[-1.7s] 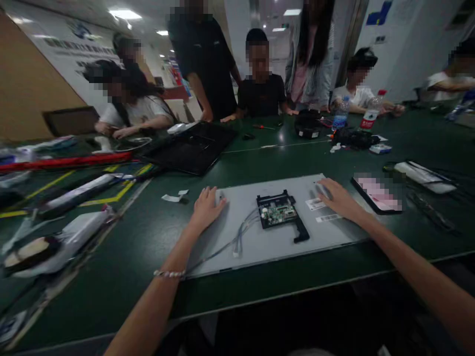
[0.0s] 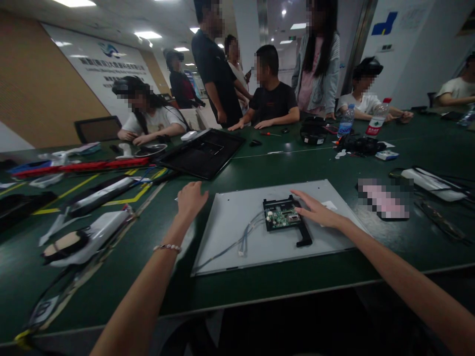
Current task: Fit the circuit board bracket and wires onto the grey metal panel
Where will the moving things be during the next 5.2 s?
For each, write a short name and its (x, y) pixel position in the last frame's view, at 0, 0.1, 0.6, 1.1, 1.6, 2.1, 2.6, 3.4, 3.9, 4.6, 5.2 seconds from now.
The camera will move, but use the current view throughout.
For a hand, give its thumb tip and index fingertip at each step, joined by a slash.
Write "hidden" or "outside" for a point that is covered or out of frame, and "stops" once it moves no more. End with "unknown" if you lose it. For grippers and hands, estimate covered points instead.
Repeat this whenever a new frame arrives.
long strip of tape: (186, 199) (186, 199) (186, 199) (186, 199) (186, 199) (186, 199) (189, 201) (245, 222) (247, 222) (250, 230) (250, 230)
left hand: (210, 192)/(205, 185) (204, 194)/(200, 193) (219, 185)/(221, 186) (279, 197)/(282, 197) (280, 201)/(284, 201) (265, 189)/(269, 189) (200, 200)/(197, 197) (250, 232)/(257, 229) (251, 229)/(253, 224) (255, 237)/(251, 227) (254, 234)/(250, 220)

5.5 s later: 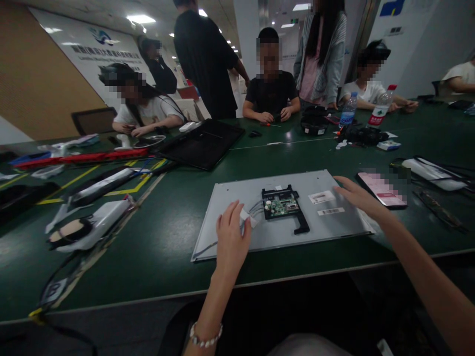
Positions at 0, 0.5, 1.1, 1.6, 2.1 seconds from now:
grey metal panel: (281, 213) (266, 213) (224, 215) (204, 215) (200, 215)
long strip of tape: (247, 218) (171, 223) stops
left hand: (247, 220)/(246, 206) (307, 249)/(310, 226) (273, 238)/(269, 220) (253, 237)/(244, 219) (238, 229)/(232, 214)
right hand: (334, 188)/(331, 179) (327, 195)/(321, 188) (281, 210)/(277, 199) (260, 214)/(257, 202) (256, 218)/(253, 205)

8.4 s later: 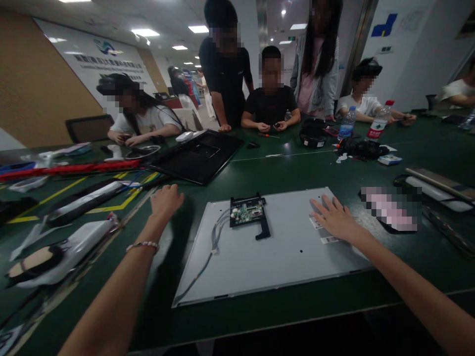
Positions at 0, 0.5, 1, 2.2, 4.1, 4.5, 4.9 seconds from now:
black circuit board bracket with wires: (247, 213) (247, 213) (247, 213) (270, 217) (286, 225) stops
short piece of tape: hidden hidden hidden (182, 192) hidden (205, 185) (275, 202)
right hand: (315, 215)/(313, 201) (325, 217)/(322, 202) (327, 218)/(325, 203) (326, 216)/(323, 202) (300, 239)/(291, 201) stops

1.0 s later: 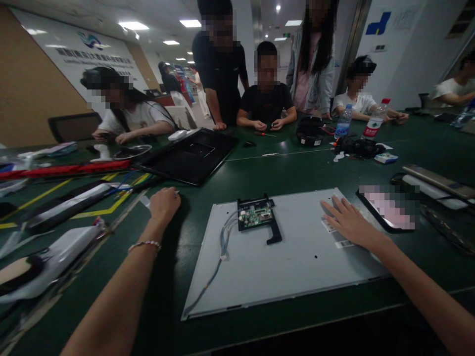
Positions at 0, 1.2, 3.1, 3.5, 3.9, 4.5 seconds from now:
black circuit board bracket with wires: (255, 216) (269, 221) (286, 228) (286, 228) (287, 229) (290, 230)
short piece of tape: hidden (175, 195) hidden (199, 187) (274, 205) (285, 206)
right hand: (327, 218)/(323, 202) (326, 216)/(322, 201) (300, 241)/(290, 202) (300, 241)/(291, 202) (300, 241)/(292, 202) (299, 242)/(289, 208)

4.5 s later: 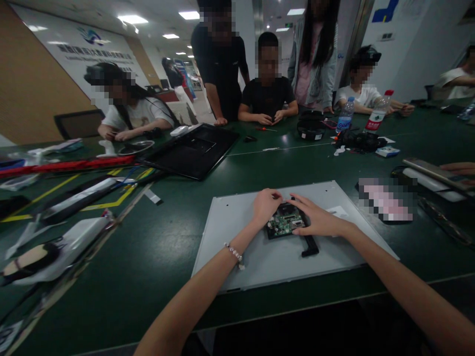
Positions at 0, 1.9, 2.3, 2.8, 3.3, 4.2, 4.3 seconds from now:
long strip of tape: (153, 196) (148, 192) (184, 206) (247, 231) (251, 240) (243, 237) (243, 237)
left hand: (281, 198)/(282, 199) (162, 203)/(161, 207) (182, 195)/(183, 197) (239, 242)/(252, 227) (250, 249)/(255, 239) (245, 260)/(255, 243) (245, 260)/(254, 243)
right hand: (296, 233)/(286, 200) (300, 201)/(294, 190) (301, 200)/(294, 188) (274, 231)/(262, 214) (260, 240)/(253, 240) (260, 250)/(255, 252) (261, 253)/(254, 253)

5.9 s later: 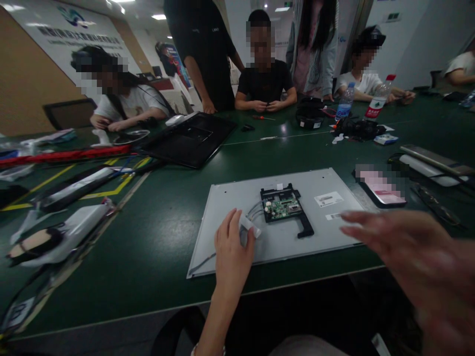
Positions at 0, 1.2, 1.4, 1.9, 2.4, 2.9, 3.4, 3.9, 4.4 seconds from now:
grey metal panel: (278, 217) (240, 218) (226, 218) (203, 218) (194, 216) stops
black circuit board bracket with wires: (281, 206) (281, 206) (281, 206) (281, 206) (281, 206) (192, 204) (179, 195) stops
long strip of tape: (250, 226) (146, 224) (146, 224) (146, 224) (146, 224) (146, 224) (146, 224) (128, 209) hidden
left hand: (248, 229)/(243, 212) (198, 239)/(175, 225) (198, 240)/(175, 225) (199, 240)/(174, 226) (207, 237)/(191, 219) (212, 222)/(198, 202) (202, 204)/(186, 190) (149, 215)/(149, 216) (163, 174)/(163, 175)
right hand: (364, 297)/(346, 235) (315, 244)/(303, 219) (301, 248)/(288, 222) (266, 247)/(256, 223) (250, 244)/(241, 220) (244, 245)/(237, 220) stops

